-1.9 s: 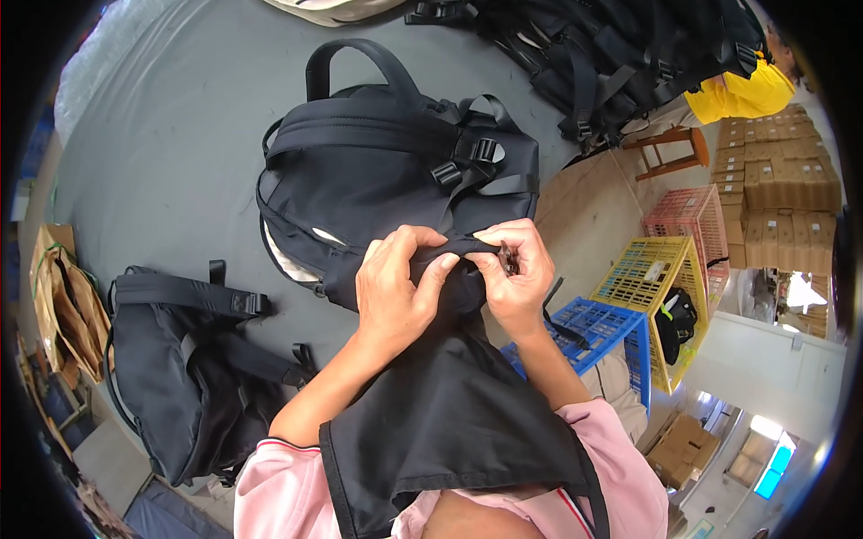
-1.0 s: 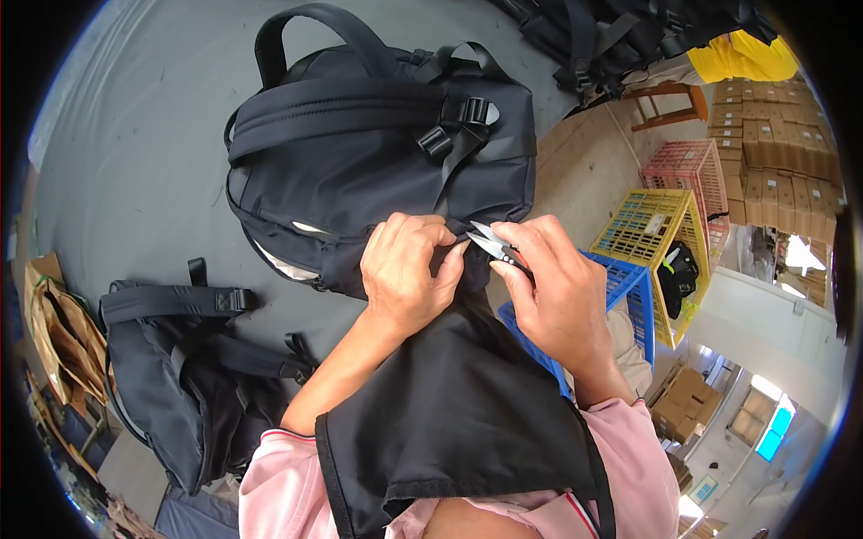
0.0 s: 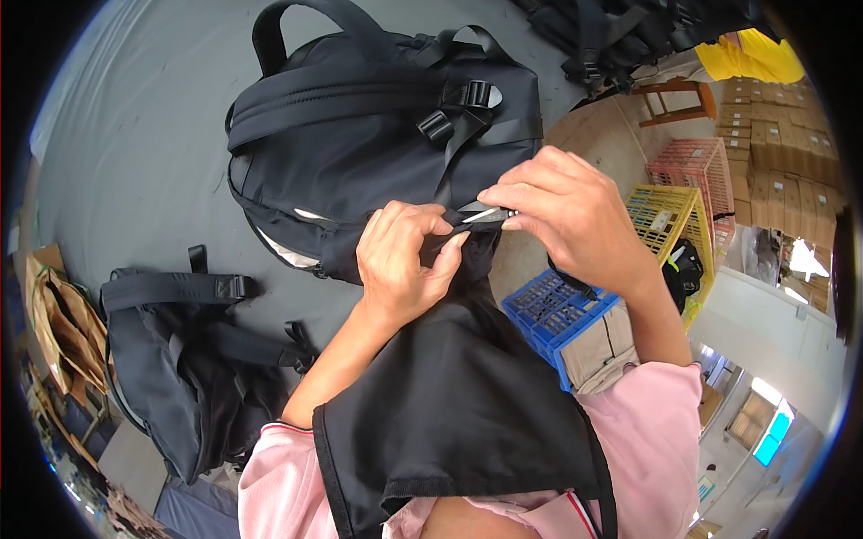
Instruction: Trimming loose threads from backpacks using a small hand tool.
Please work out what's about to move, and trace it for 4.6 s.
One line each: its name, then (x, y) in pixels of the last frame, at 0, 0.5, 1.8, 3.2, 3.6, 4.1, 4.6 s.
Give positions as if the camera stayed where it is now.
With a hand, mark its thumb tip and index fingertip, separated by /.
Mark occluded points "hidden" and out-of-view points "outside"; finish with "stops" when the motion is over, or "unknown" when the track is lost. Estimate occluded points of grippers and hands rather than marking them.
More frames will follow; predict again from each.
black backpack: (384, 151) (379, 152) (355, 143) (353, 141) (360, 145) stops
black thread snips: (491, 216) (480, 201) (422, 219) (459, 230) (443, 266) (440, 235) (416, 229)
left hand: (453, 231)/(438, 222) (448, 235)/(426, 226) (402, 239)/(386, 232) (401, 225)/(390, 203) (400, 239)/(396, 220) (396, 247)/(390, 231) (396, 247)/(392, 229)
right hand: (518, 217)/(498, 189) (504, 210)/(489, 195) (474, 231)/(448, 207) (452, 227)/(435, 200) (441, 244)/(432, 225) (441, 251)/(434, 218) (449, 234)/(427, 215)

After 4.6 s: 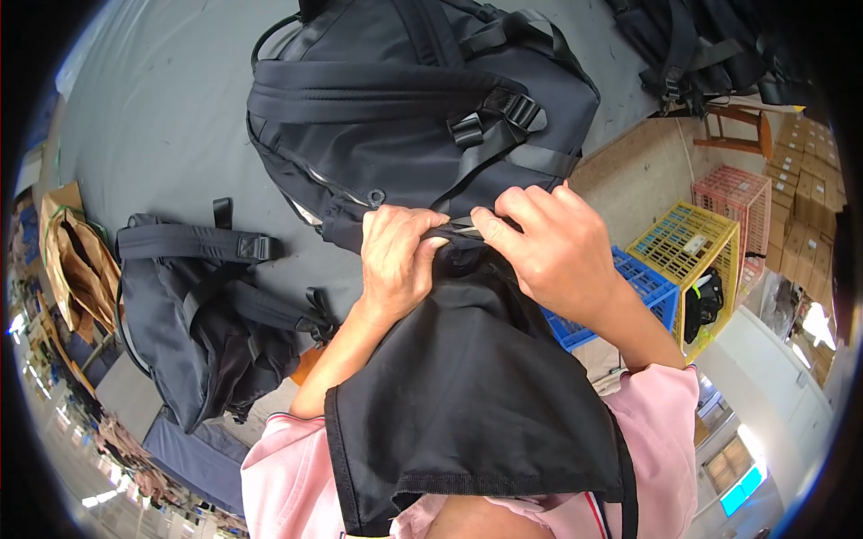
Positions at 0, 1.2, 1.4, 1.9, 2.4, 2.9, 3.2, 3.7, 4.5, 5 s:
black backpack: (421, 123) (420, 119) (431, 125) (433, 121) (441, 111) (419, 127) (412, 133) (412, 135) (413, 136) (406, 139)
black thread snips: (468, 226) (531, 246) (577, 245) (577, 103) (596, 121) (581, 142) (602, 147) (590, 146) (590, 145) (626, 168)
left hand: (440, 235)/(440, 218) (440, 234)/(442, 213) (425, 243)/(436, 228) (532, 121)/(540, 102) (563, 74)/(550, 56) (534, 61)/(518, 81) (526, 63)/(506, 84) (528, 65)/(507, 88) (539, 80)/(514, 87) (527, 74)/(504, 84)
right hand: (501, 238)/(483, 215) (501, 249)/(512, 212) (533, 228)/(545, 208) (547, 92)/(564, 85) (549, 108)/(560, 99) (526, 158)/(536, 130) (571, 155)/(589, 122) (588, 158)/(594, 127) (569, 147)/(581, 133) (593, 134)/(592, 130)

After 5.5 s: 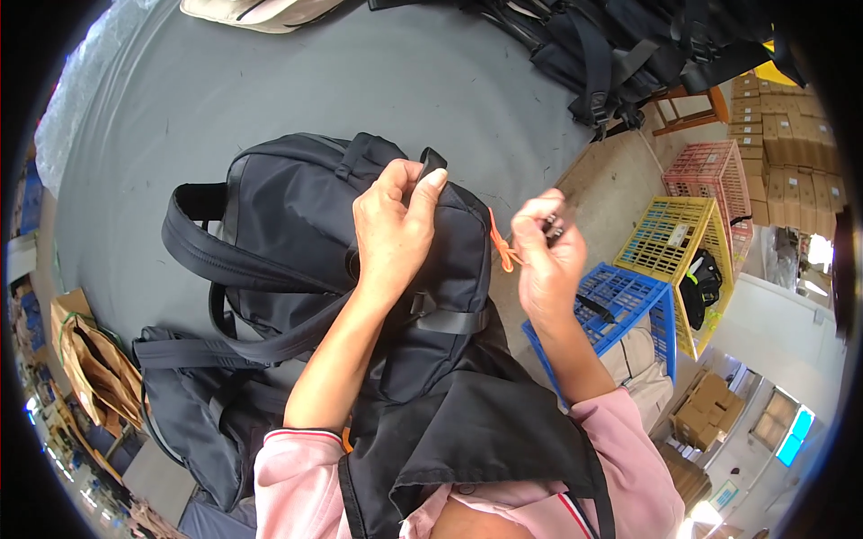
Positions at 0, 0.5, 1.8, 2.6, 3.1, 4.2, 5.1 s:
black backpack: (355, 259) (356, 259) (355, 258) (354, 258) (355, 257) (354, 261) (305, 271)
black thread snips: (553, 226) (505, 231) (522, 230) (514, 229) (512, 231) (503, 229) (492, 176)
left hand: (441, 173)/(425, 185) (438, 174)/(425, 187) (436, 173)/(424, 186) (433, 173)/(419, 185) (432, 174)/(418, 185) (418, 174)/(418, 185) (400, 240)/(399, 218)
right hand: (512, 218)/(523, 225) (494, 241)/(506, 216) (501, 235)/(512, 218) (494, 231)/(506, 216) (491, 235)/(505, 221) (491, 233)/(503, 215) (465, 179)/(452, 192)

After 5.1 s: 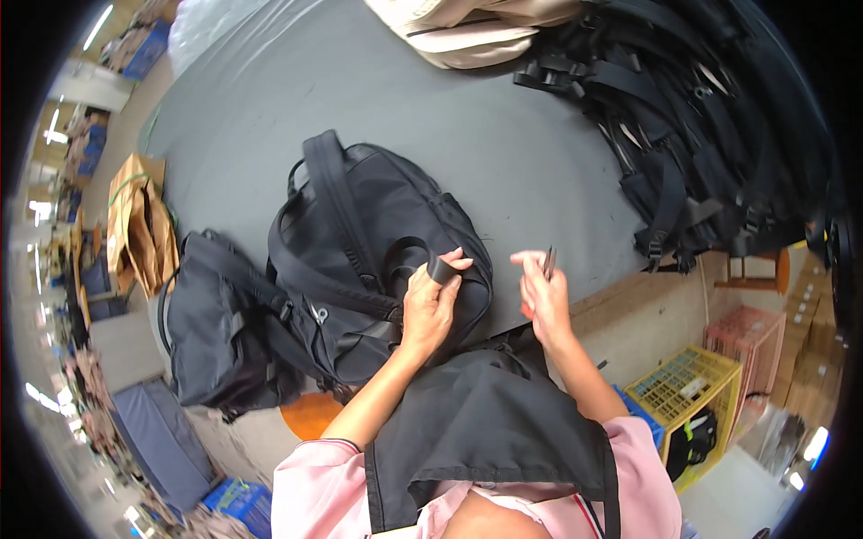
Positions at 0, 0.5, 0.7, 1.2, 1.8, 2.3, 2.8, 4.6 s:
black thread snips: (549, 265) (517, 233) (538, 229) (510, 252) (477, 245) (482, 287) (495, 287) (505, 284)
left hand: (458, 279)/(466, 262) (472, 298)/(462, 267) (446, 310)/(442, 304) (448, 318)/(442, 315) (461, 289)/(445, 283) (468, 306)/(455, 295) (473, 307)/(459, 295) (459, 273)/(455, 270)
right hand: (527, 258)/(513, 263) (494, 240)/(483, 247) (513, 237)/(501, 243) (483, 258)/(471, 249) (458, 277)/(446, 252) (484, 298)/(474, 272) (495, 293)/(482, 274) (506, 292)/(502, 272)

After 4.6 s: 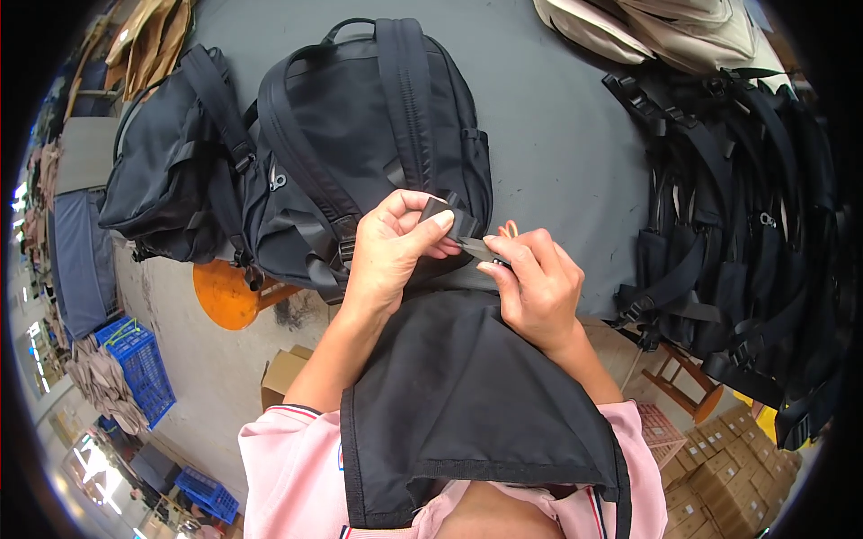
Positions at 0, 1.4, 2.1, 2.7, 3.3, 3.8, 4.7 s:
black thread snips: (488, 252) (474, 185) (538, 247) (499, 242) (530, 254) (508, 250) hidden
left hand: (446, 212)/(441, 207) (460, 278)/(418, 225) (465, 264)/(452, 232) (465, 272)/(451, 240) (470, 267)/(456, 235) stops
right hand: (483, 261)/(494, 238) (437, 191)/(451, 200) (517, 247)/(533, 214) (509, 258)/(514, 227) (514, 257)/(524, 228) (502, 258)/(513, 231) unknown

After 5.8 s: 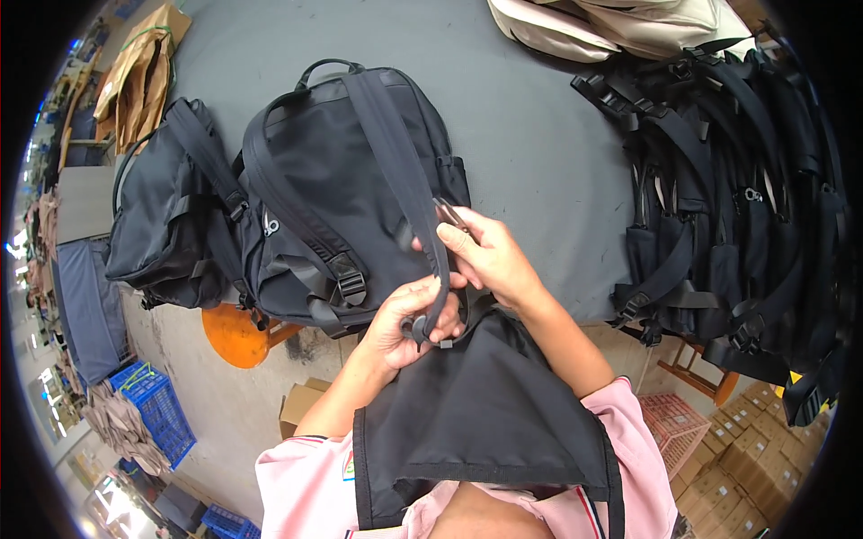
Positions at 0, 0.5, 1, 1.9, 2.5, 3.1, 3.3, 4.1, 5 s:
black backpack: (353, 197) (352, 196) (350, 193) (350, 196) (349, 194) (354, 187) (354, 184) (357, 168) (356, 162)
black thread snips: (456, 221) (466, 226) (476, 247) (470, 247) (476, 250) (501, 200) (493, 151) (433, 97) (453, 94)
left hand: (430, 278)/(458, 285) (455, 306)/(435, 285) (438, 272)/(421, 238) (444, 283)/(430, 253) (443, 284)/(431, 255) (441, 296)/(408, 294) (441, 273)/(417, 277) (441, 260)/(413, 273) (417, 113)/(410, 95)
right hand: (448, 222)/(439, 212) (439, 225)/(427, 222) (461, 259)/(472, 224) (479, 253)/(470, 231) (478, 260)/(478, 235) (488, 206)/(492, 191) (470, 156)/(477, 141) (419, 108)/(419, 104) (431, 102)/(430, 102)

